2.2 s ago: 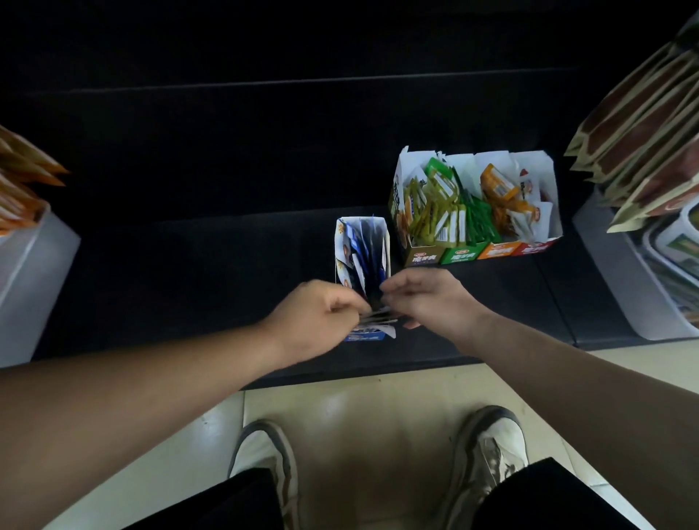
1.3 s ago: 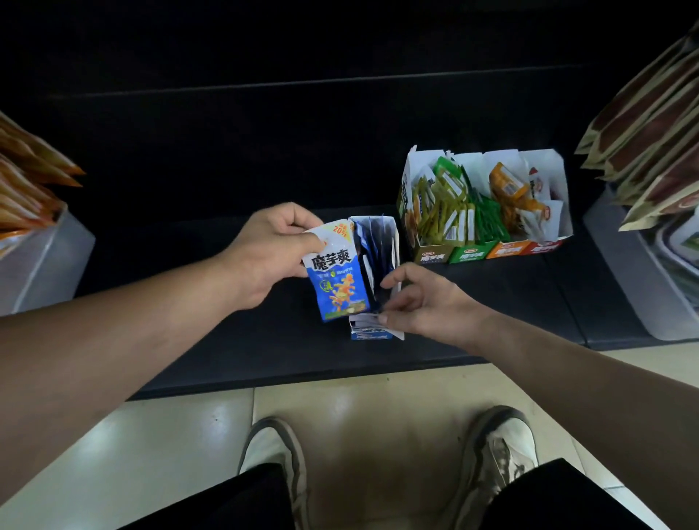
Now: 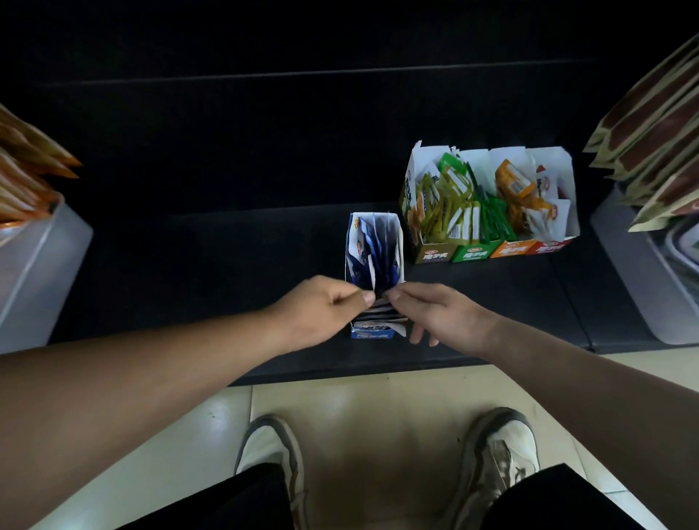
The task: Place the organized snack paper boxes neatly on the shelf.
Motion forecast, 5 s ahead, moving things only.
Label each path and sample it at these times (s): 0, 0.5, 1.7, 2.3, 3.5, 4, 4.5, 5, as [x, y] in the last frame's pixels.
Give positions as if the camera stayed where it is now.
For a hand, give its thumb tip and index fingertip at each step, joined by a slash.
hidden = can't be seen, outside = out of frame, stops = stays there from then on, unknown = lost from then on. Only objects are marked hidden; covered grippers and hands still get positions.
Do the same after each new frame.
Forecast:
blue snack packet: hidden [366, 266] [371, 276] [378, 256] [378, 302] hidden hidden hidden
blue snack packet: hidden hidden hidden hidden [357, 272] [354, 273] [352, 268] [337, 256]
left hand: [371, 293]/[342, 320] [373, 278]/[372, 291] [395, 243]/[395, 268] [366, 255]/[372, 239] [359, 287]/[343, 286] [349, 283]/[340, 290] [347, 272]/[329, 294] [332, 252]/[319, 264]
right hand: [391, 289]/[380, 302] [390, 296]/[384, 304] [382, 278]/[391, 290] [408, 291]/[403, 272] [395, 288]/[391, 301] [399, 302]/[387, 302] stops

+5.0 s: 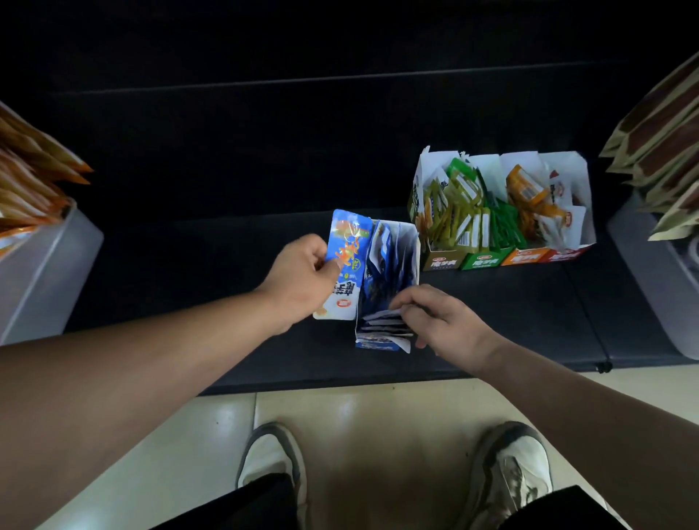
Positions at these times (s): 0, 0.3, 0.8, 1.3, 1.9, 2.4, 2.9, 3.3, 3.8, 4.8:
blue snack packet: [343, 264] [343, 268] [353, 277] [380, 277] [386, 295] [392, 307] hidden hidden hidden hidden
blue snack packet: hidden hidden hidden hidden hidden hidden [412, 268] [418, 253] [393, 263] [393, 306]
left hand: [337, 260]/[325, 272] [336, 253]/[337, 254] [341, 268]/[353, 252] [381, 258]/[387, 248] [380, 287]/[391, 298] [386, 302]/[395, 298] [381, 306]/[397, 305] [415, 295]/[404, 256] [384, 261]/[395, 251] [383, 310]/[377, 317]
right hand: [404, 307]/[391, 312] [402, 313]/[392, 312] [396, 314]/[400, 269] [395, 320]/[399, 319] [394, 314]/[395, 297] [400, 309]/[398, 306] [427, 266]/[423, 274] [441, 264]/[437, 267] [409, 264]/[405, 235] [405, 259]/[416, 283]

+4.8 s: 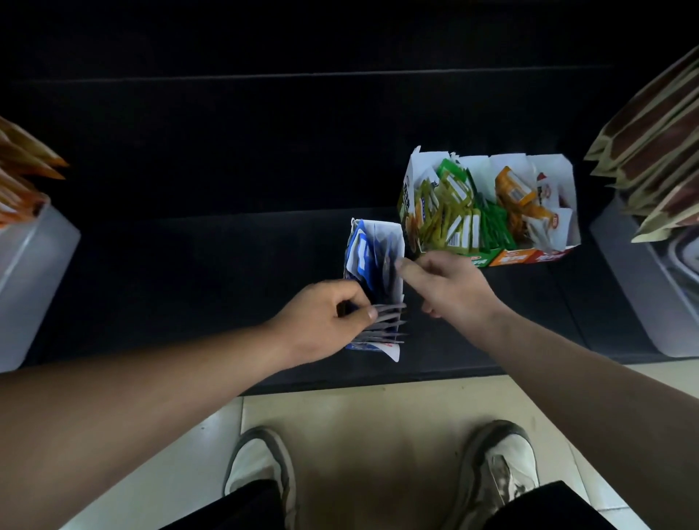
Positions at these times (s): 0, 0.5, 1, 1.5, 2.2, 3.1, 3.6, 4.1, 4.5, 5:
blue snack packet: [390, 269] [408, 256] [372, 283] [387, 246] [376, 288] hidden hidden hidden hidden hidden
blue snack packet: hidden hidden hidden hidden hidden [352, 252] [359, 239] [362, 196] [374, 267] [374, 293]
left hand: [375, 311]/[369, 318] [367, 292]/[380, 296] [348, 266]/[345, 286] [362, 267]/[368, 259] [366, 309]/[370, 315] [360, 297]/[353, 316] [344, 239]/[337, 250] [322, 155]/[311, 162] [346, 245]/[344, 248] [349, 273]/[340, 289]
right hand: [397, 259]/[408, 283] [423, 255]/[424, 264] [396, 276]/[405, 273] [393, 255]/[396, 246] [398, 296]/[377, 278] [383, 295]/[374, 302] [392, 302]/[378, 286] [386, 309]/[398, 264] [376, 312]/[395, 261] [385, 301]/[379, 296]

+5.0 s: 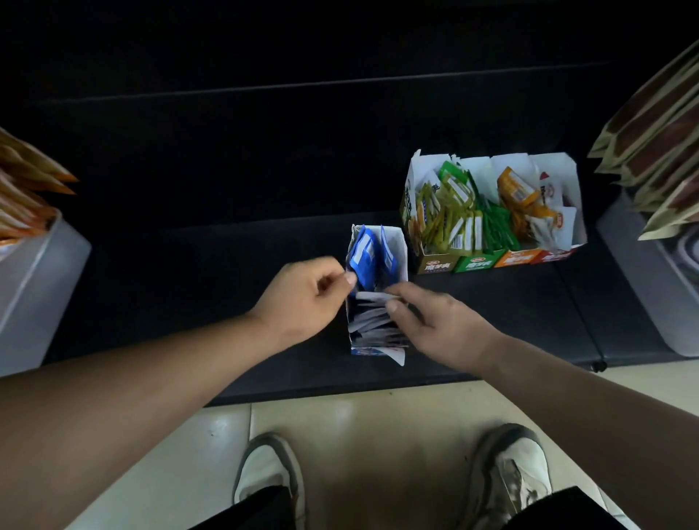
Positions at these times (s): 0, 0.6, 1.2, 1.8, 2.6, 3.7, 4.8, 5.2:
blue snack packet: hidden [360, 263] [346, 227] [350, 212] [397, 254] [387, 286] hidden hidden
blue snack packet: hidden hidden hidden hidden hidden hidden [356, 259] [324, 190]
left hand: [352, 278]/[342, 294] [358, 271]/[363, 259] [335, 219]/[329, 226] [312, 208]/[297, 179] [370, 285]/[369, 272] [375, 297]/[377, 301] [346, 264]/[340, 285] [311, 192]/[315, 178]
right hand: [388, 305]/[382, 300] [394, 300]/[389, 314] [388, 298]/[378, 304] [374, 307]/[379, 288] [431, 253]/[443, 245] [407, 278]/[398, 279] [388, 300]/[387, 262] [382, 298]/[397, 272]

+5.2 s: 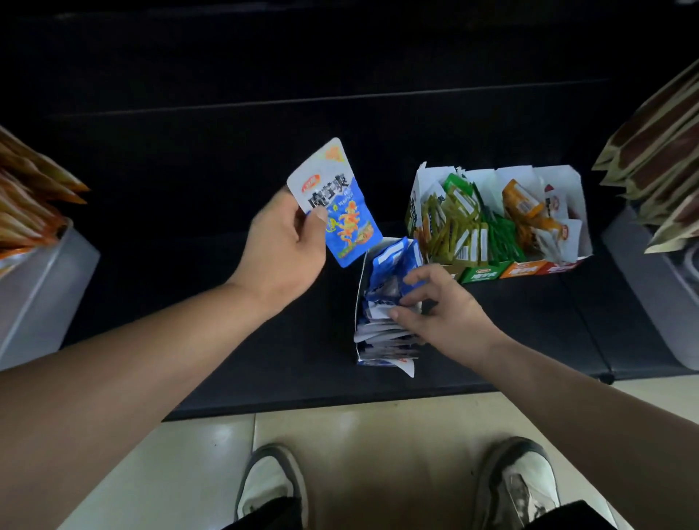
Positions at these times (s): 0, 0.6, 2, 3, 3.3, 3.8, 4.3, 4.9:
blue snack packet: [334, 203] [391, 282] [386, 291] hidden hidden hidden hidden hidden
blue snack packet: [388, 262] [388, 262] [368, 196] [358, 226] [393, 242] [360, 173] [378, 243] [388, 269]
blue snack packet: hidden hidden [385, 208] [422, 246] [409, 243] [381, 190] [398, 260] [392, 281]
left hand: [320, 205]/[325, 192] [368, 278]/[373, 284] [341, 194]/[352, 200] [356, 226]/[356, 216] [385, 230]/[404, 222] [357, 195]/[364, 182] [369, 258]/[380, 252] [423, 300]/[418, 252]
right hand: [389, 310]/[404, 283] [403, 295]/[408, 267] [435, 226]/[424, 245] [435, 217]/[441, 219] [389, 207]/[417, 220] [456, 218]/[461, 202] [419, 268]/[420, 277] [416, 258]/[418, 265]

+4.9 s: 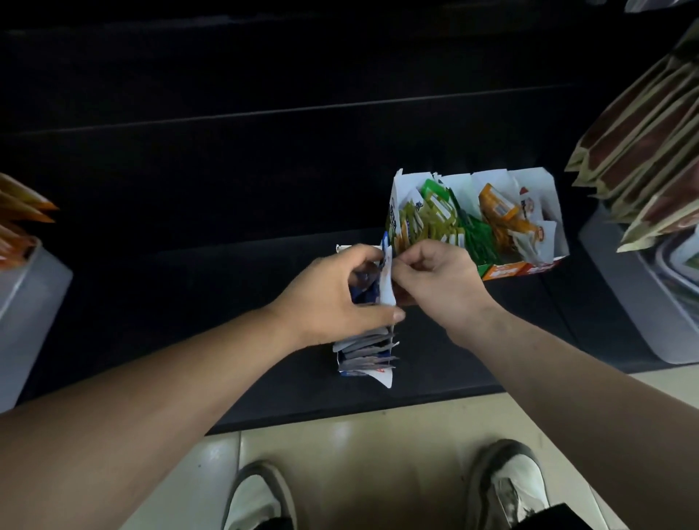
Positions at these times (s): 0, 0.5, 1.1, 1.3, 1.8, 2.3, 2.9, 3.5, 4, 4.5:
blue and white snack box: [365, 333] [365, 333] [365, 333] [365, 333] [365, 333] [365, 333] [365, 333] [365, 333] [365, 333] [361, 310]
blue snack packet: [364, 280] [359, 261] hidden hidden hidden hidden hidden hidden hidden hidden
blue snack packet: [368, 291] [365, 269] hidden hidden hidden hidden hidden hidden hidden hidden
blue snack packet: [387, 271] [398, 240] [412, 217] [390, 231] [360, 225] [378, 254] [362, 266] [365, 294] hidden hidden
left hand: [400, 310]/[393, 260] [356, 277]/[364, 256] [362, 290]/[370, 271] [388, 270]/[388, 223] [357, 233]/[356, 217] [366, 257]/[367, 262] [322, 300]/[336, 272] [366, 384]/[336, 260] [359, 310]/[322, 262] [367, 360]/[335, 276]
right hand: [393, 266]/[395, 273] [414, 238]/[417, 239] [436, 210]/[442, 215] [406, 221]/[406, 227] [393, 248]/[392, 254] [379, 236]/[372, 226] [377, 251]/[379, 255] [389, 302]/[399, 244] [386, 299]/[400, 290] [380, 293]/[389, 306]

